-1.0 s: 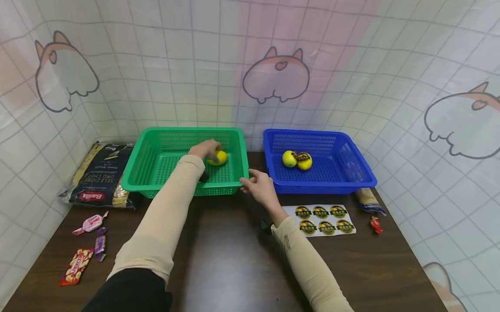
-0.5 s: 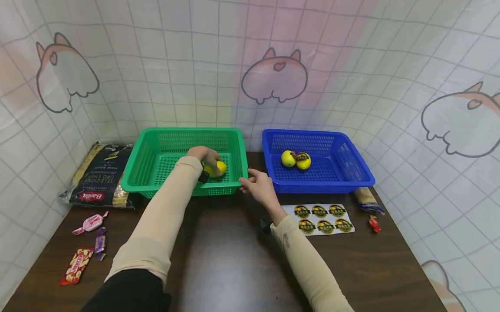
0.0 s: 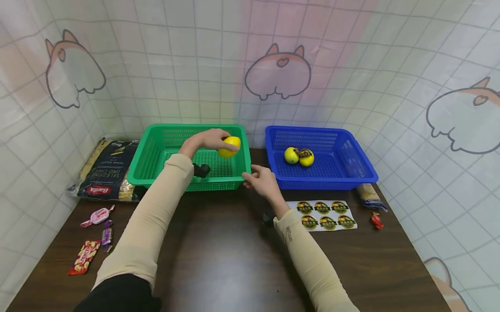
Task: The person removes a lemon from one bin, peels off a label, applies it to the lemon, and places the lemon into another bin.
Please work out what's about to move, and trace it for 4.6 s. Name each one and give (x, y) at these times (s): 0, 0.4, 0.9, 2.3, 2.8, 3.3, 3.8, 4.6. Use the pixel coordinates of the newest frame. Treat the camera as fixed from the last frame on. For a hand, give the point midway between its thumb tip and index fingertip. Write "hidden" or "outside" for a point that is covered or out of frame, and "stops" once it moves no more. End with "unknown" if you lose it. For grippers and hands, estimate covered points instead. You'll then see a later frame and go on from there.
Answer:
yellow lemon: (229, 146) (243, 158) (251, 197) (263, 209) (263, 203) (260, 202) (260, 201) (258, 197)
black and gold label sticker: (305, 207) (305, 207) (303, 207) (294, 198) (266, 201) (262, 203) (263, 203) (261, 197)
left hand: (233, 150) (248, 158) (254, 193) (263, 200) (261, 193) (256, 187) (261, 191) (256, 185)
right hand: (246, 169) (260, 184) (297, 199) (293, 195) (266, 195) (263, 194) stops

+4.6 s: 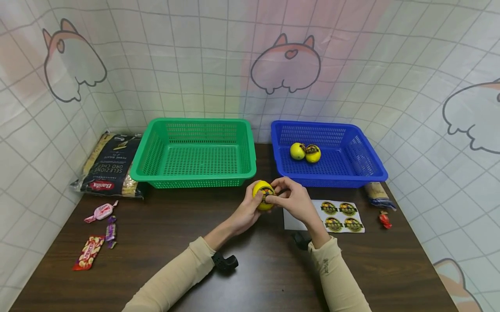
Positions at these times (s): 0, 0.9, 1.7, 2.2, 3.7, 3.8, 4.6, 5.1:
yellow lemon: (263, 195) (262, 194) (263, 195) (261, 195) (311, 139) (315, 133) (328, 143) (325, 159)
black and gold label sticker: (266, 196) (265, 194) (264, 197) (262, 197) (312, 140) (317, 134) (328, 139) (324, 155)
left hand: (261, 183) (258, 183) (259, 182) (256, 183) (276, 181) (278, 180) (281, 174) (281, 175)
right hand: (267, 191) (264, 188) (265, 185) (265, 185) (305, 135) (309, 129) (322, 141) (320, 153)

